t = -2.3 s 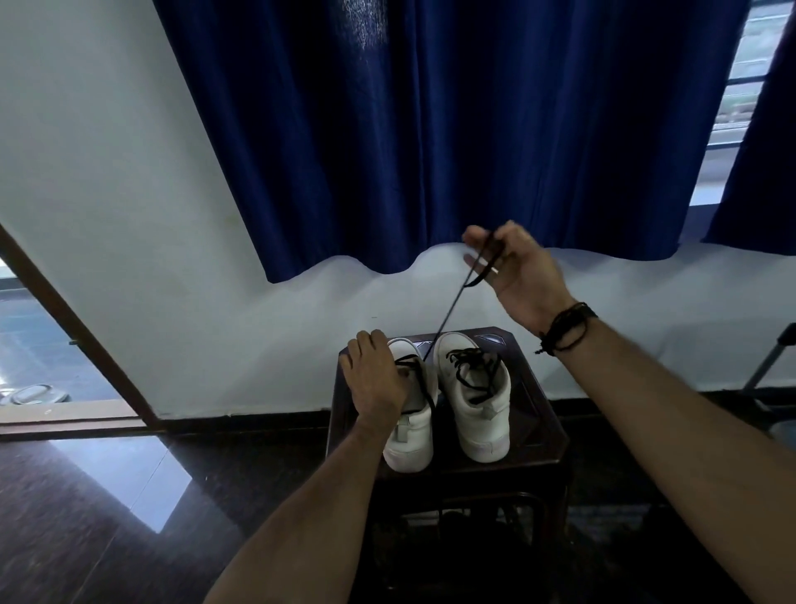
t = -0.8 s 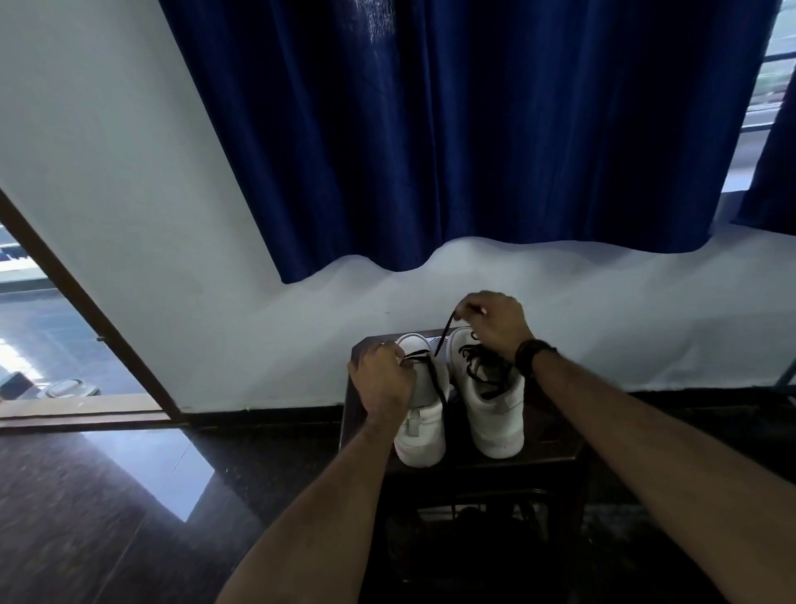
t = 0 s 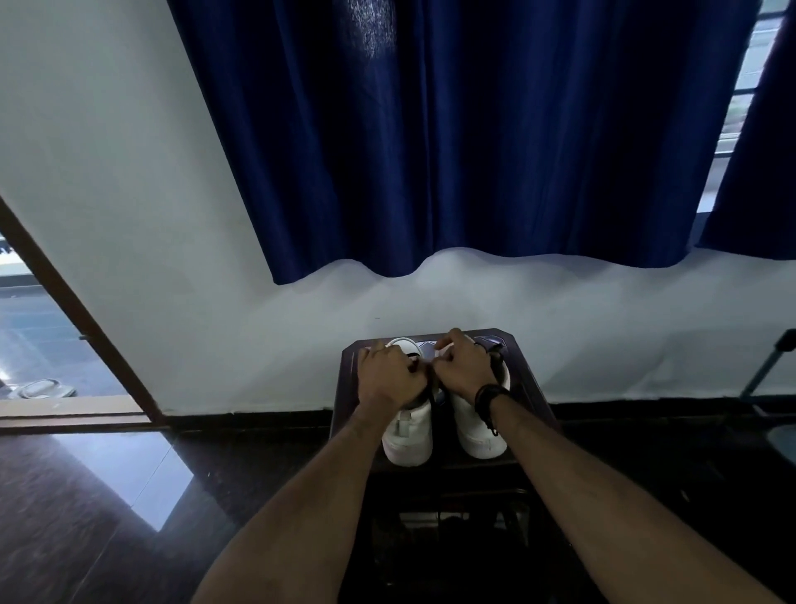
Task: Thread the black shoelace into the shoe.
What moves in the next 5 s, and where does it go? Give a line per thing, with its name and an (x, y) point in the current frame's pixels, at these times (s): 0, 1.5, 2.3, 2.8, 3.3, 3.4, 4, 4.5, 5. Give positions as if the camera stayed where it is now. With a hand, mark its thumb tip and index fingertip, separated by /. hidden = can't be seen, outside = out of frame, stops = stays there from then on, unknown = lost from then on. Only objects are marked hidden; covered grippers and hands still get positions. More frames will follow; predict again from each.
black shoelace: (422, 364) (396, 344) (408, 324) (408, 349) (412, 346) (414, 343) (401, 357) (388, 365) (386, 364)
left hand: (421, 361)/(407, 374) (411, 301)/(411, 322) (383, 320)/(377, 345) (415, 327)/(398, 354) (407, 315)/(391, 348) (407, 332)/(389, 361) (375, 374)/(383, 380) (375, 372)/(385, 375) (355, 352)/(382, 370)
right hand: (438, 362)/(436, 353) (416, 352)/(426, 315) (428, 322)/(422, 335) (406, 348)/(395, 343) (417, 331)/(407, 336) (416, 327)/(406, 330) (416, 348)/(411, 347) (394, 356)/(394, 357) (399, 388)/(403, 380)

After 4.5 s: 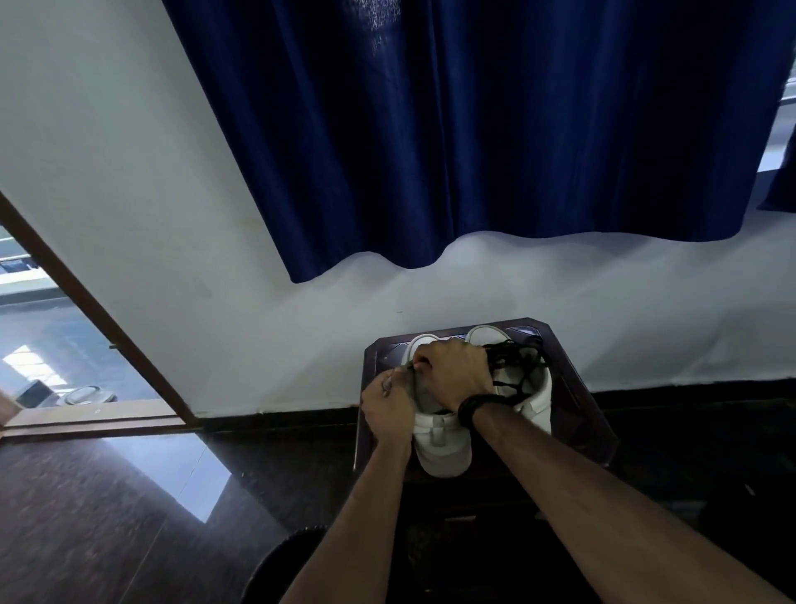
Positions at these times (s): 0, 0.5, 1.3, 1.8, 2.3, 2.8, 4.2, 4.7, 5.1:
black shoelace: (414, 366) (412, 365) (413, 364) (406, 372) (418, 366) (378, 357) (422, 365) (424, 365) (430, 367)
left hand: (400, 373)/(412, 377) (378, 353)/(407, 371) (359, 339)/(364, 346) (390, 362)/(397, 370) (397, 370)/(405, 356) (317, 344)/(323, 340) (390, 366)/(396, 371) (406, 377)/(404, 371) (404, 372)/(401, 369)
right hand: (420, 356)/(420, 357) (428, 390)/(431, 382) (451, 368)/(434, 355) (407, 378)/(425, 394) (430, 384)/(429, 384) (448, 391)/(443, 362) (453, 392)/(451, 363) (452, 378)/(451, 353) (452, 353)/(465, 357)

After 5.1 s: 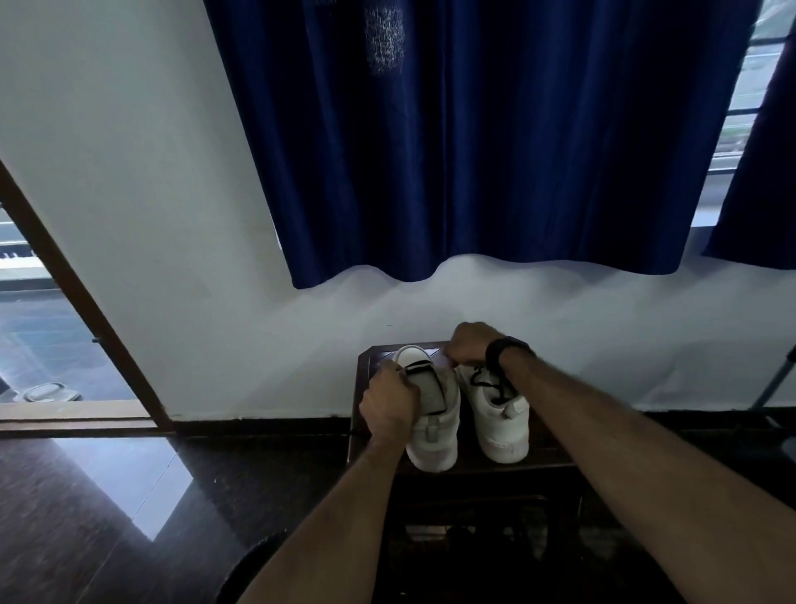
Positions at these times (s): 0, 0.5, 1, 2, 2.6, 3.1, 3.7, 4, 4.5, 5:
white sneaker: (428, 410) (433, 413) (430, 413) (426, 412) (423, 411) (425, 411) (423, 410) (421, 408) (413, 406) (411, 405)
black shoelace: (424, 370) (442, 323) (472, 342) (406, 366) (408, 370) (400, 377) (401, 373) (413, 361) (402, 371) (397, 371)
left hand: (400, 373)/(397, 371) (413, 330)/(420, 333) (432, 345)/(431, 367) (393, 377)/(398, 390) (387, 380)/(398, 395) (388, 378)/(392, 403) (391, 389)/(398, 378) (368, 366)/(370, 368) (364, 363)/(369, 363) (361, 351)/(363, 373)
right hand: (445, 359)/(456, 363) (437, 274)/(423, 263) (511, 293)/(496, 280) (416, 352)/(400, 356) (417, 359)/(417, 362) (410, 366)/(412, 368) (408, 367)/(412, 369) (405, 379)/(416, 390) (401, 410)/(418, 423) (394, 403)/(425, 430)

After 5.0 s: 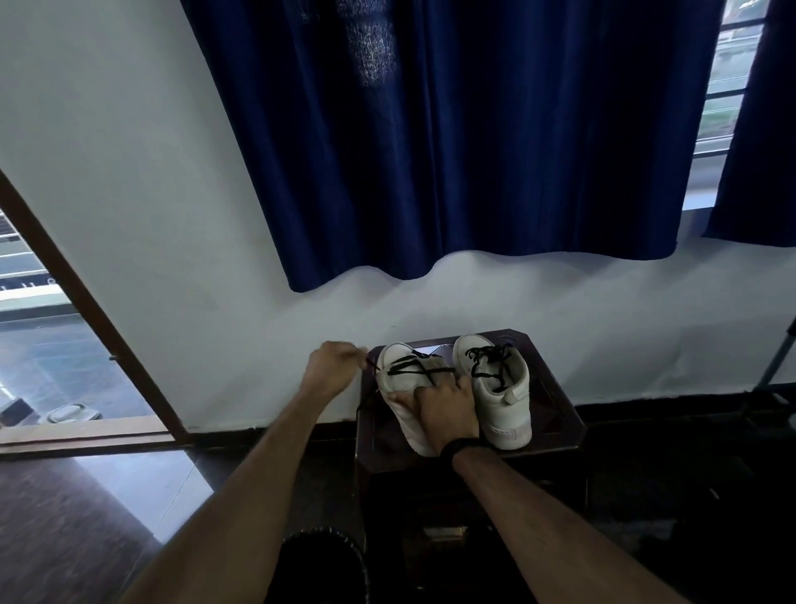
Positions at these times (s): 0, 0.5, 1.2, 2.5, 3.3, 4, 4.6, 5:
black shoelace: (398, 366) (403, 365) (402, 363) (417, 358) (411, 361) (414, 359) (383, 336) (388, 341)
left hand: (362, 349)/(365, 369) (377, 369)/(364, 392) (375, 383)/(367, 383) (390, 375)/(385, 366) (385, 372)/(381, 385) (384, 366)/(390, 368) (380, 310)/(391, 321) (380, 311)/(391, 306)
right hand: (396, 397)/(429, 422) (395, 391)/(423, 403) (404, 376)/(434, 360) (452, 357)/(452, 353) (453, 362)/(457, 352) (453, 361)/(457, 346) (421, 356)/(419, 354) (411, 356)/(412, 350)

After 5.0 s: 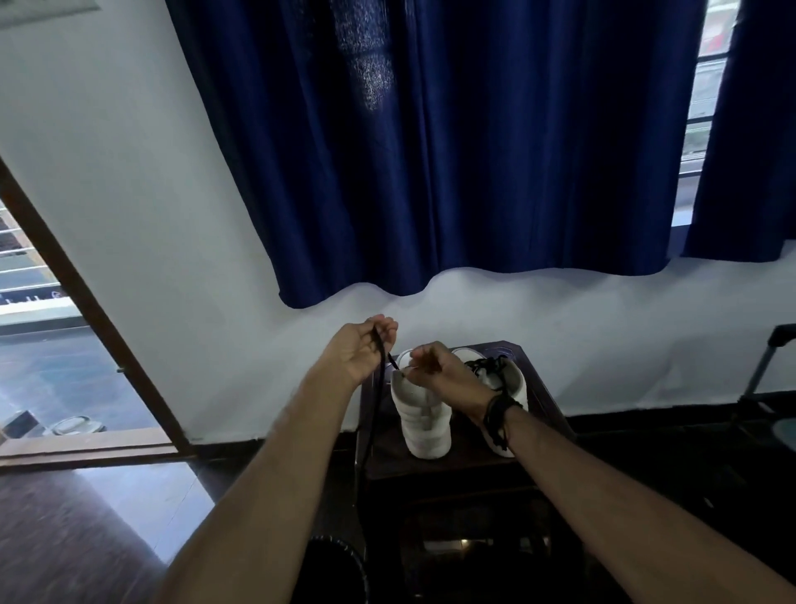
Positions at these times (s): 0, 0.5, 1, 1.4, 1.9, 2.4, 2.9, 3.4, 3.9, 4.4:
black shoelace: (386, 352) (399, 348) (412, 346) (413, 357) (418, 356) (427, 364) (432, 366) stops
left hand: (377, 325)/(388, 320) (335, 355)/(336, 355) (408, 321)/(408, 348) (413, 318)/(427, 323) (413, 343)/(416, 358) (409, 359)/(413, 364) (418, 364)/(417, 374) (423, 369)/(421, 381) (425, 367)/(424, 374) (425, 367)/(422, 374)
right hand: (406, 367)/(407, 361) (449, 333)/(443, 354) (428, 340)/(426, 349) (423, 337)/(425, 339) (424, 349)/(432, 349) (446, 368)/(444, 376) (441, 368)/(447, 374) (440, 367)/(445, 377) (433, 365)/(448, 379) (442, 368)/(452, 378)

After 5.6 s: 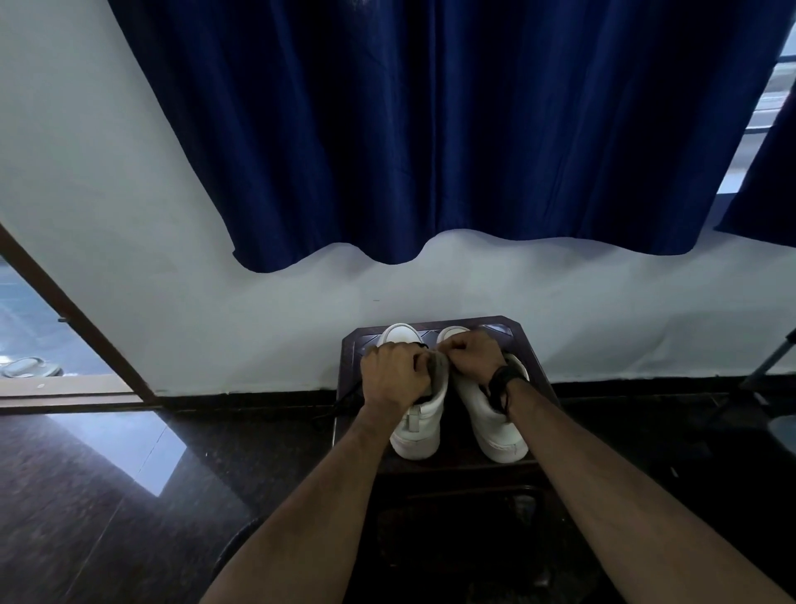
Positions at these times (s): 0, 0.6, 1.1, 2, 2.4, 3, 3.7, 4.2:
black shoelace: (432, 350) (440, 341) (428, 351) (453, 317) (440, 362) (437, 361) (424, 356) (426, 358)
left hand: (421, 362)/(415, 371) (423, 366)/(419, 366) (398, 370)/(384, 350) (395, 364)/(378, 356) (392, 371)/(382, 351) (396, 373)/(388, 352) stops
right hand: (440, 351)/(438, 353) (471, 339)/(459, 331) (458, 341)/(464, 336) (480, 281)/(473, 289) (455, 372)/(455, 346) (462, 346)/(467, 366) (435, 371)/(439, 378) (427, 366)/(436, 367)

